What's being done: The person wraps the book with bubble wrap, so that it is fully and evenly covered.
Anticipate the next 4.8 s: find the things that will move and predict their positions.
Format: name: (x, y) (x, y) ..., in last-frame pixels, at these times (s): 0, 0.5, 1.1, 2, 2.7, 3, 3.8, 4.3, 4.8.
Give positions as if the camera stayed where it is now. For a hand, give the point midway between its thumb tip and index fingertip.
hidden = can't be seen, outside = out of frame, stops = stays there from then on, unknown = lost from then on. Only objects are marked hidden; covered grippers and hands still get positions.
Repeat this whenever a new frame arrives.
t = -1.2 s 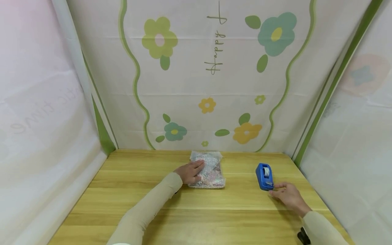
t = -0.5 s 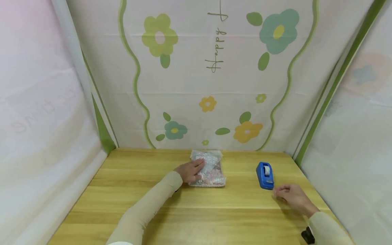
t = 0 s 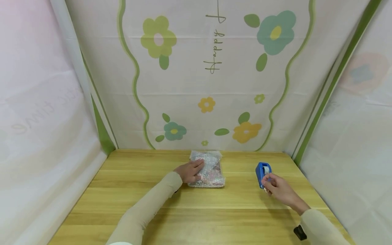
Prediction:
strip of clear tape: (265, 186) (238, 180) (216, 171) (210, 171) (209, 173) hidden hidden hidden hidden
right hand: (263, 184) (238, 178) (215, 169) (209, 167) (209, 173) stops

